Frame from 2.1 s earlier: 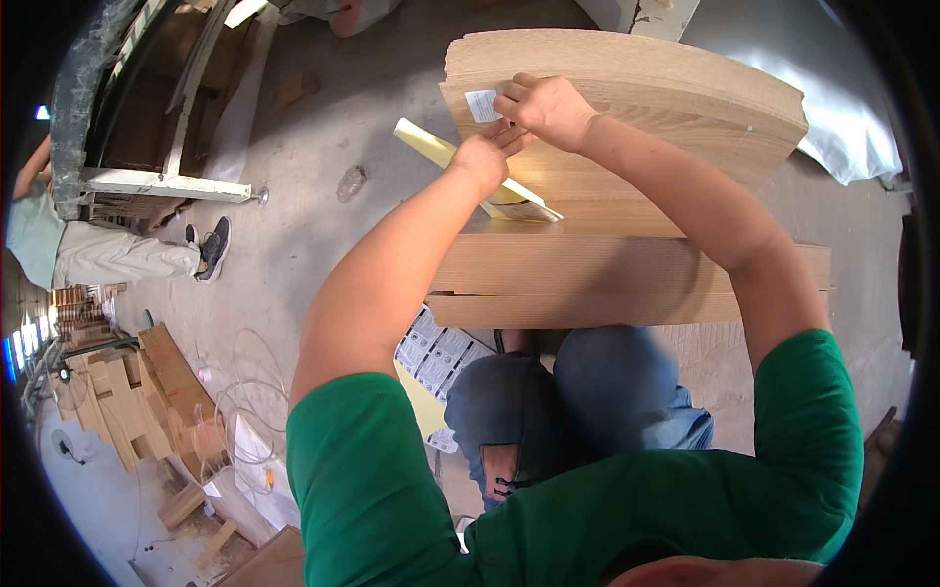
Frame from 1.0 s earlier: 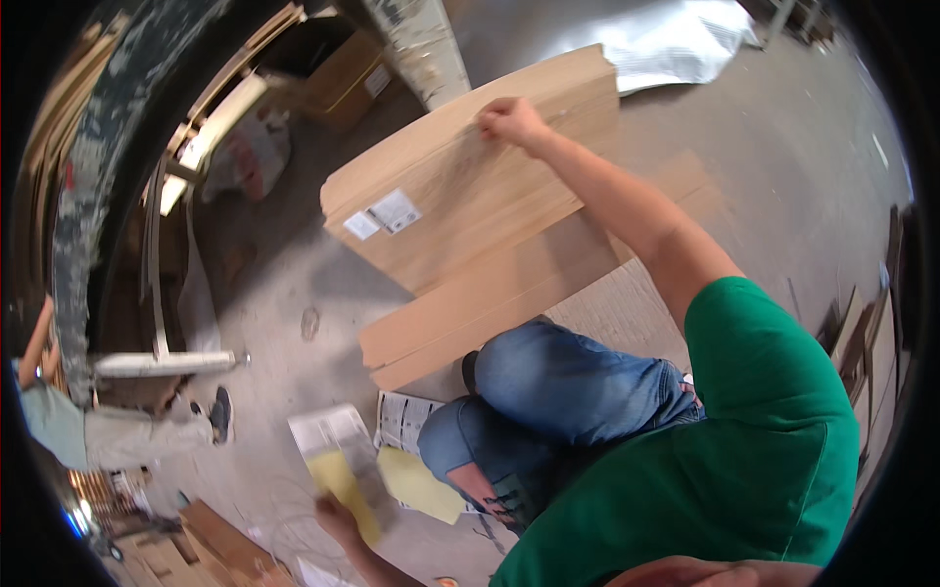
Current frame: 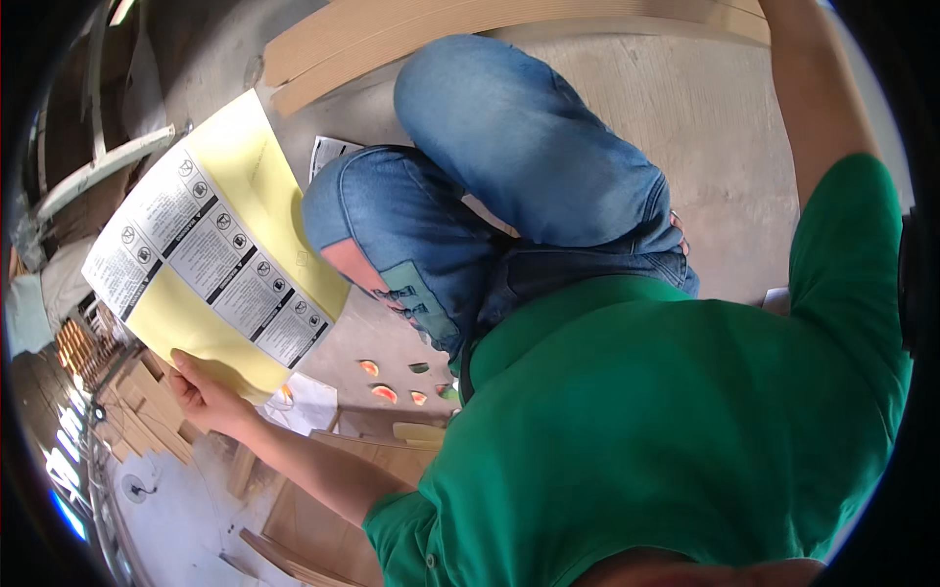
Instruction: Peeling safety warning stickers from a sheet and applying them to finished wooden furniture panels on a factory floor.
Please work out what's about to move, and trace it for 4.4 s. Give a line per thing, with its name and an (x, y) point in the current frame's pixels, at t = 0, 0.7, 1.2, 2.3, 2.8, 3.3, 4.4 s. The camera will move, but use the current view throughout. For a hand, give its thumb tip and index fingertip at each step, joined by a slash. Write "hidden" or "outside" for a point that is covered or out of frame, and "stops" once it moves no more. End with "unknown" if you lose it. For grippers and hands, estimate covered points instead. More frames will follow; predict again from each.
yellow sticker backing sheet: (220, 249) (237, 292) (188, 299) (166, 203) outside outside (302, 274)
white warning sticker: (120, 264) (198, 196) (196, 250) outside outside outside outside
white warning sticker: (291, 332) hidden hidden hidden hidden hidden (357, 305)
white warning sticker: (253, 298) hidden hidden hidden hidden hidden (324, 288)
white warning sticker: (210, 252) hidden hidden hidden hidden hidden (288, 265)
white warning sticker: (169, 201) hidden hidden hidden hidden hidden (252, 239)
left hand: (176, 350)/(201, 364) (193, 329)/(192, 315) (166, 275)/(165, 261) (170, 129)/(164, 131) outside (334, 4)/outside (240, 308)/(240, 310)
right hand: outside (225, 111)/(155, 123) (165, 254)/(156, 242) outside outside outside outside

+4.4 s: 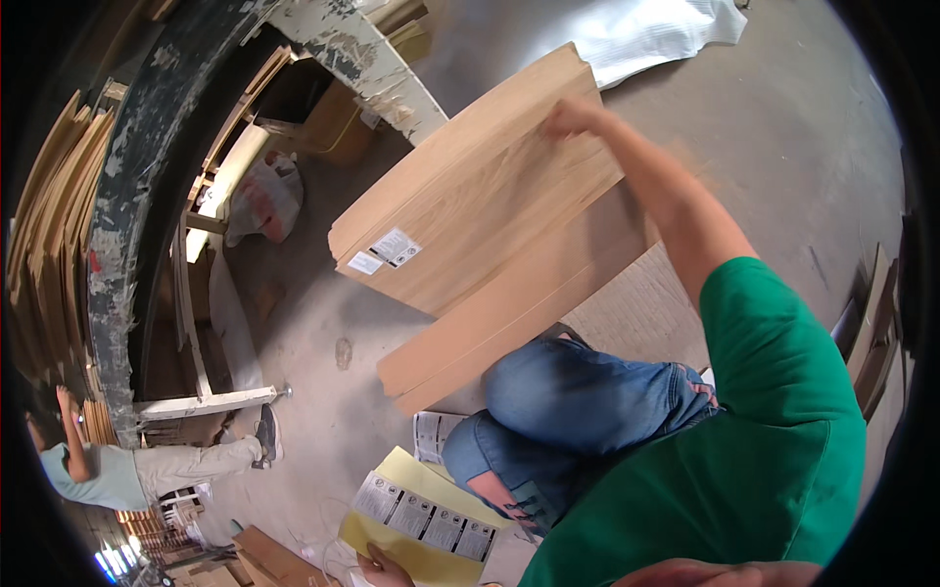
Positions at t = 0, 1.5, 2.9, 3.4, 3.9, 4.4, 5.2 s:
yellow sticker backing sheet: (423, 521) (390, 530) (403, 427) (409, 476) (411, 496) (407, 527) (405, 570)
light wooden panel: (482, 205) (507, 249) hidden hidden hidden hidden hidden
white warning sticker: (474, 540) (446, 559) (414, 490) (426, 539) (425, 550) (421, 563) (380, 575)
white warning sticker: (444, 530) (419, 545) (426, 470) (439, 504) (433, 517) (426, 532) (386, 552)
white warning sticker: (410, 515) (387, 529) (443, 439) (455, 470) (442, 484) (429, 507) (408, 525)
white warning sticker: (376, 496) (349, 507) (463, 403) (473, 440) (447, 455) (424, 485) (423, 510)
left hand: (369, 545)/(367, 547) (354, 568)/(351, 560) (400, 491)/(375, 485) (411, 533)/(380, 515) (410, 550)/(388, 538) (408, 559)/(387, 548) (376, 576)/(360, 564)
right hand: (549, 129)/(556, 130) (632, 116)/(634, 119) (456, 399)/(441, 392) (448, 400)/(410, 337) (430, 410)/(396, 370) (438, 487)/(387, 478) (389, 561)/(374, 549)

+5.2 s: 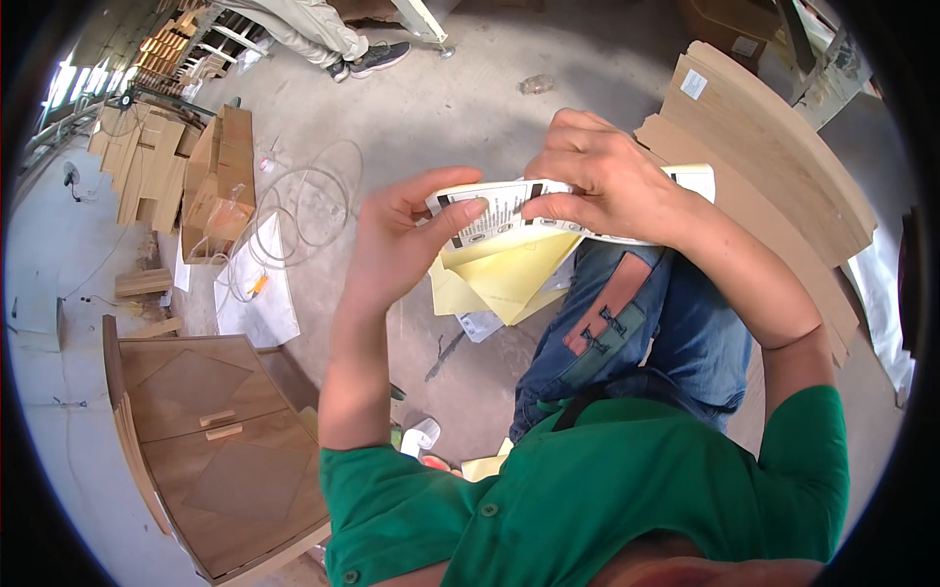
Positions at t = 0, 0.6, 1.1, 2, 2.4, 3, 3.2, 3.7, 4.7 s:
yellow sticker backing sheet: (521, 242) (483, 216) (458, 252) (503, 234) (489, 200) (555, 96) (604, 89) (546, 174) (501, 207)
light wooden panel: (764, 154) (764, 154) (764, 154) (764, 154) (764, 154) (764, 154) (764, 154) (764, 154) (763, 177)
white warning sticker: (482, 213) (417, 171) (441, 200) (483, 222) (482, 202) (711, 119) (711, 111) (715, 111) (704, 109)
white warning sticker: (546, 203) (492, 170) (498, 193) hidden hidden (554, 93) (597, 90) (532, 156) (462, 183)
white warning sticker: (595, 214) (564, 203) hidden hidden hidden (585, 93) (632, 87) (570, 142) (501, 161)
white warning sticker: (646, 223) (624, 231) hidden hidden hidden (610, 93) (660, 83) (601, 128) (539, 139)
left hand: (475, 208)/(473, 179) (401, 153)/(404, 152) (437, 187)/(436, 160) (420, 185)/(468, 180) (428, 189)/(434, 183) (510, 80)/(512, 67) (550, 83)/(542, 71) (478, 161)/(468, 152) (404, 198)/(392, 187)
right hand: (538, 213)/(540, 185) (527, 169)/(538, 155) (510, 178)/(492, 149) (488, 202)/(480, 186) (532, 215)/(522, 197) (718, 105)/(717, 101) (715, 102)/(712, 95) (719, 92)/(722, 80) (857, 221)/(856, 228)

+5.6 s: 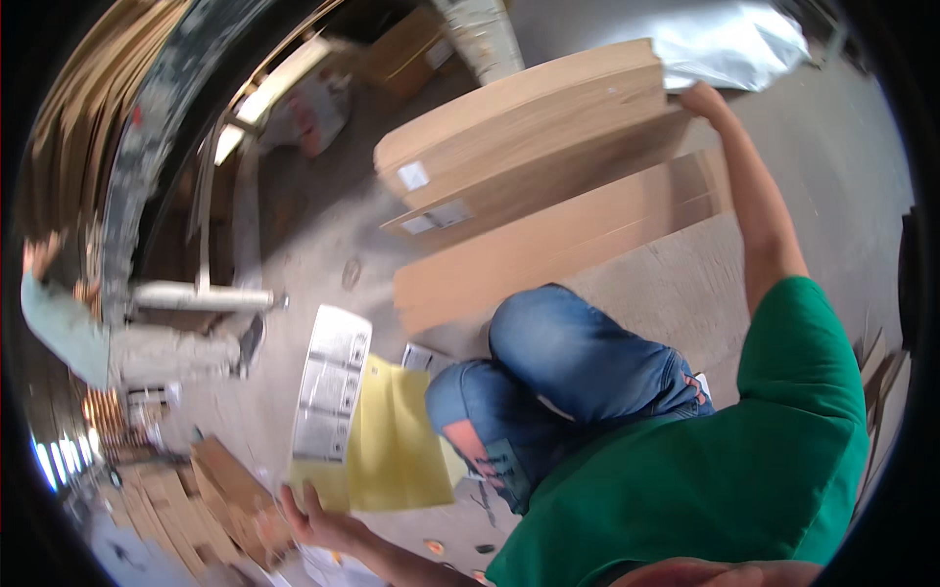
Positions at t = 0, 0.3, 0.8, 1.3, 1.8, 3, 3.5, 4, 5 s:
yellow sticker backing sheet: (367, 426) (348, 418) (358, 470) (356, 477) (348, 431) (443, 458) (443, 456) (446, 457) (436, 474)
light wooden panel: (529, 129) (529, 129) (529, 129) (529, 129) (529, 129) (529, 129) (529, 129) (529, 129) (535, 153)
white warning sticker: (320, 436) (344, 439) (348, 465) (352, 476) (325, 504) (445, 171) (442, 173) (446, 163) (447, 164)
white warning sticker: (329, 389) (370, 393) (385, 436) (366, 413) (352, 394) (424, 424) (425, 422) (429, 422) (414, 434)
white warning sticker: (341, 339) (389, 352) (409, 418) (362, 394) (384, 358) (427, 399) (426, 397) (431, 398) (417, 408)
left hand: (307, 489)/(283, 483) (325, 484)/(298, 478) (300, 493)/(277, 484) (320, 470)/(329, 465) (307, 445)/(307, 448) (407, 463)/(408, 473) (410, 461)/(412, 470) (415, 460)/(417, 468) (400, 478)/(398, 486)
right hand: (690, 99)/(693, 101) (518, 133)/(502, 121) (344, 455)/(348, 442) (335, 460)/(317, 462) (367, 495)/(346, 497) (440, 158)/(427, 158) (442, 163)/(429, 161) (423, 123)/(424, 109) (641, 70)/(651, 76)

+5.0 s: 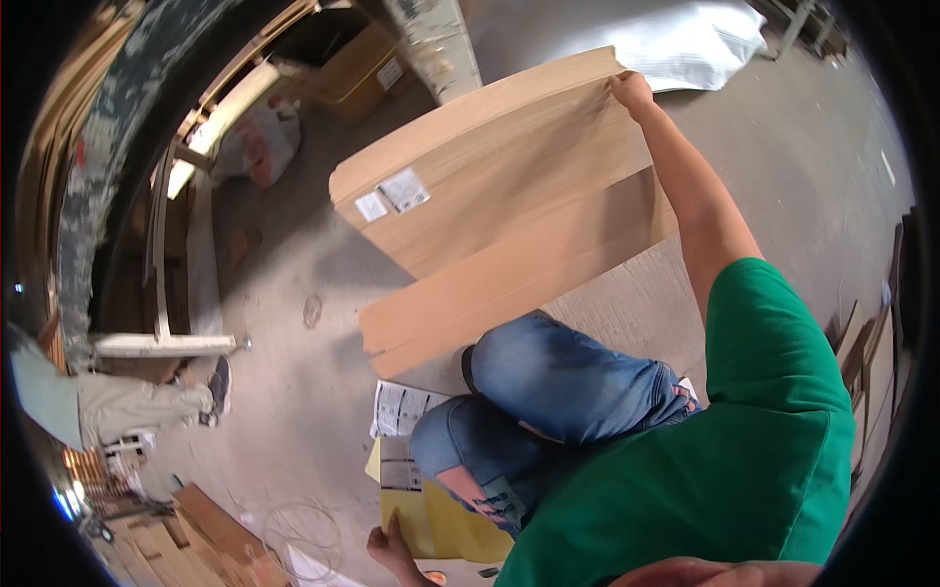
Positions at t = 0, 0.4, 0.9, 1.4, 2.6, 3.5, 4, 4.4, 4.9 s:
yellow sticker backing sheet: (429, 511) (418, 513) (418, 511) (343, 518) (359, 541) (284, 366) (336, 277) (337, 265) (288, 248)
white warning sticker: (399, 474) (395, 468) (381, 482) (300, 507) (341, 559) (404, 210) (392, 209) (405, 198) (402, 197)
white warning sticker: (398, 448) (389, 442) (376, 449) (304, 424) (369, 431) hidden hidden hidden hidden
left hand: (392, 520)/(393, 528) (381, 519)/(383, 526) (377, 529)/(380, 536) (306, 538)/(302, 532) (302, 506)/(306, 503) (295, 320)/(297, 319) (388, 256)/(395, 251) (395, 254)/(408, 240) (315, 312)/(317, 313)
right hand: (602, 79)/(612, 85) (614, 72)/(620, 77) (623, 71)/(623, 73) (554, 140)/(526, 113) (342, 503)/(313, 503) (398, 190)/(388, 193) (400, 202)/(387, 198) (371, 167)/(361, 165) (411, 193)/(417, 198)

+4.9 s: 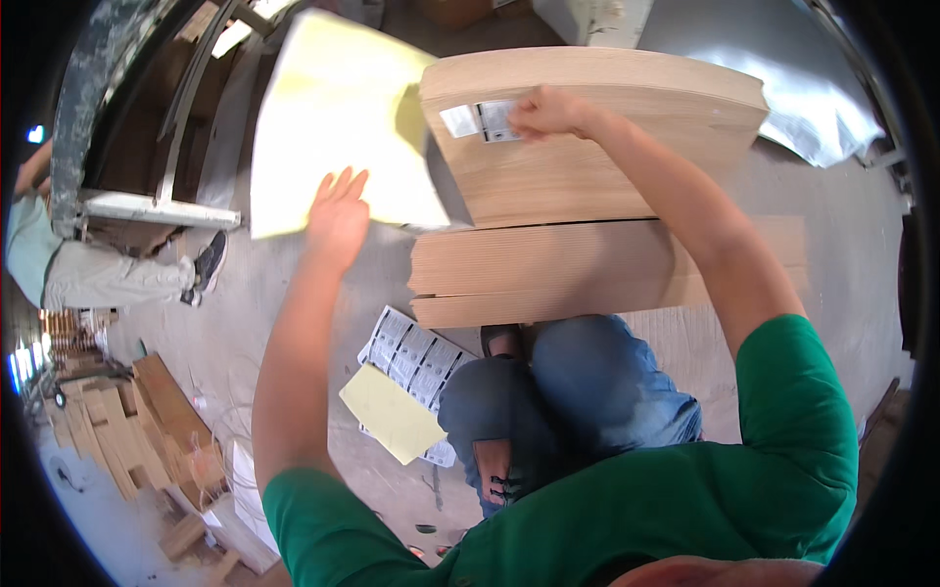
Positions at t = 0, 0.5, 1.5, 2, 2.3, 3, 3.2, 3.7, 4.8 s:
yellow sticker backing sheet: (345, 132) (328, 371) (381, 453) (329, 500) (328, 491) (291, 383) (231, 357) (464, 546) hidden
light wooden panel: (595, 154) (615, 140) hidden hidden hidden hidden hidden hidden hidden
white warning sticker: hidden (269, 307) (409, 309) (367, 419) (398, 425) (326, 409) (371, 285) (513, 137) (506, 122)
left hand: (354, 216)/(355, 218) (266, 393)/(269, 406) (313, 435)/(311, 418) (281, 468)/(268, 448) (305, 448)/(309, 429) (288, 346)/(283, 350) (256, 344)/(255, 348) (450, 519)/(447, 520) (501, 148)/(505, 127)
right hand: (514, 120)/(517, 128) (758, 100)/(761, 109) (688, 175)/(671, 138) (326, 443)/(323, 416) (338, 439)/(306, 428) (384, 482)/(352, 490) (397, 260)/(364, 242) (511, 114)/(499, 104) (479, 45)/(481, 35)

